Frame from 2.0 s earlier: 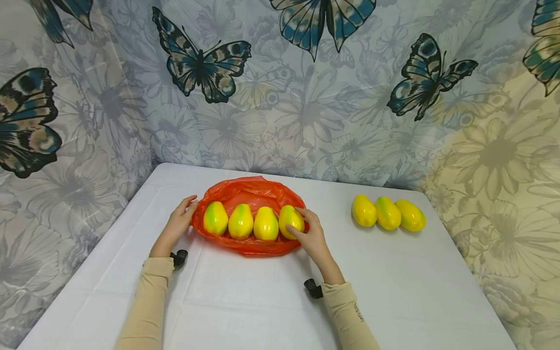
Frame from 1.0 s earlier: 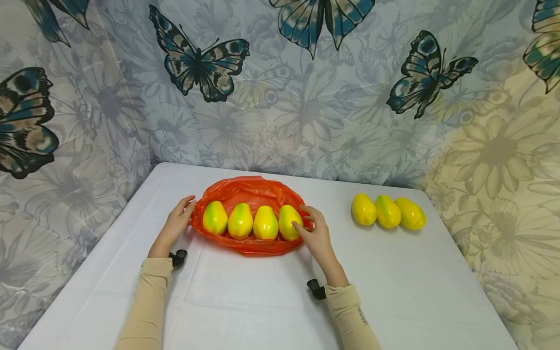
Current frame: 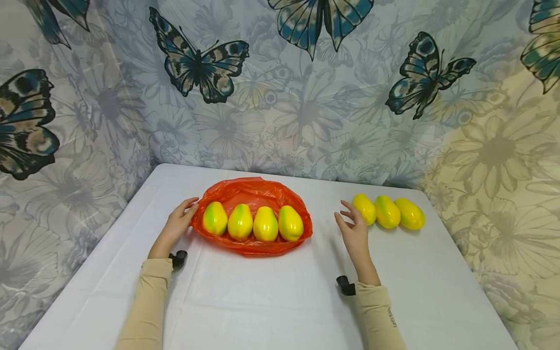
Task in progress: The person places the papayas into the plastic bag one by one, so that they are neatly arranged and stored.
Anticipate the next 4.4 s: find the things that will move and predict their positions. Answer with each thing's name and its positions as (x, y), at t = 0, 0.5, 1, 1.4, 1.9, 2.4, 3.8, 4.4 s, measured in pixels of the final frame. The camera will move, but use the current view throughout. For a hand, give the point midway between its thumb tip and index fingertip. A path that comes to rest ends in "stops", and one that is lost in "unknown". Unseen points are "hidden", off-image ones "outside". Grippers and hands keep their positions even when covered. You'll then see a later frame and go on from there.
yellow papaya: (365, 209) (365, 209) (362, 209) (363, 209) (359, 208) (356, 208) (330, 198) (315, 197)
right hand: (346, 208) (372, 205) (376, 203) (373, 204) (368, 205) (366, 207) (340, 198) (325, 196)

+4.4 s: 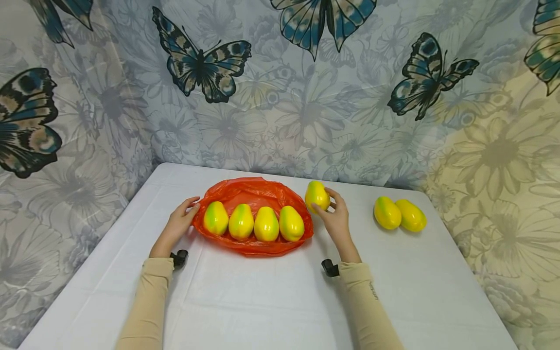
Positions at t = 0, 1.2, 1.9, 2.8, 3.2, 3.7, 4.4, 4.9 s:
yellow papaya: (317, 197) (286, 195) (270, 193) (253, 193) (249, 192) (242, 191) (235, 191) (232, 192)
right hand: (327, 196) (294, 193) (277, 191) (259, 190) (254, 189) (247, 187) (240, 187) (238, 189)

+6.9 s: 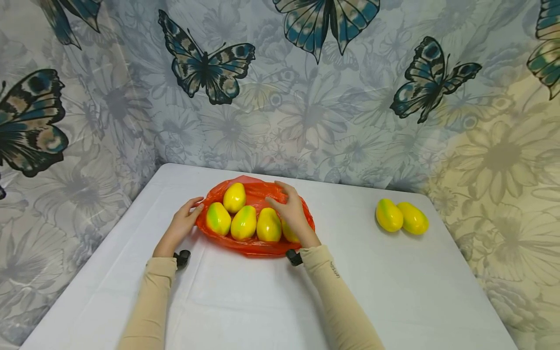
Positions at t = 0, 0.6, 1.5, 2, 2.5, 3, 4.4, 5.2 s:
yellow papaya with green streak: (389, 216) (389, 216) (389, 216) (389, 216) (389, 216) (388, 213) (369, 209) (344, 201)
right hand: (278, 189) (300, 190) (339, 192) (366, 195) (388, 197) (394, 201) (380, 205) (354, 196)

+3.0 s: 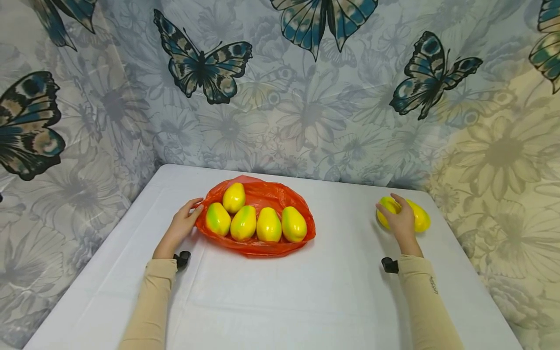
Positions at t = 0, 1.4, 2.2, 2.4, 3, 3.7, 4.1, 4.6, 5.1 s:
yellow papaya with green streak: (388, 212) (369, 208) (343, 200) (334, 197) (310, 192) (284, 192) (275, 192) (266, 193) (258, 196)
right hand: (395, 199) (380, 203) (354, 195) (344, 192) (319, 188) (291, 187) (282, 187) (273, 188) (268, 189)

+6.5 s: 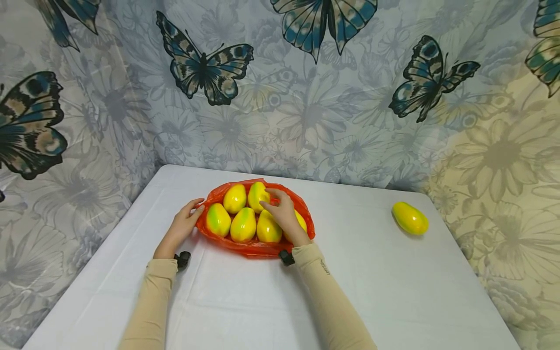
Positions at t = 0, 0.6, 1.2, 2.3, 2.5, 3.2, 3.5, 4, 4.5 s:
right hand: (271, 196) (290, 195) (314, 198) (374, 205) (385, 205) (415, 208) (421, 211) stops

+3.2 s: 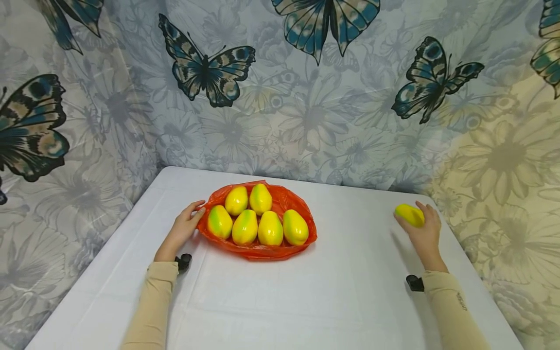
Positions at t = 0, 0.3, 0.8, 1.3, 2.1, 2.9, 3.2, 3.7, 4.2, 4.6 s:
yellow papaya: (409, 217) (410, 219) (411, 218) (409, 219) (400, 214) (373, 200) (359, 195) (335, 191) (316, 190) (303, 189)
right hand: (418, 210) (424, 213) (426, 215) (425, 217) (415, 214) (388, 201) (373, 197) (348, 192) (327, 190) (314, 190)

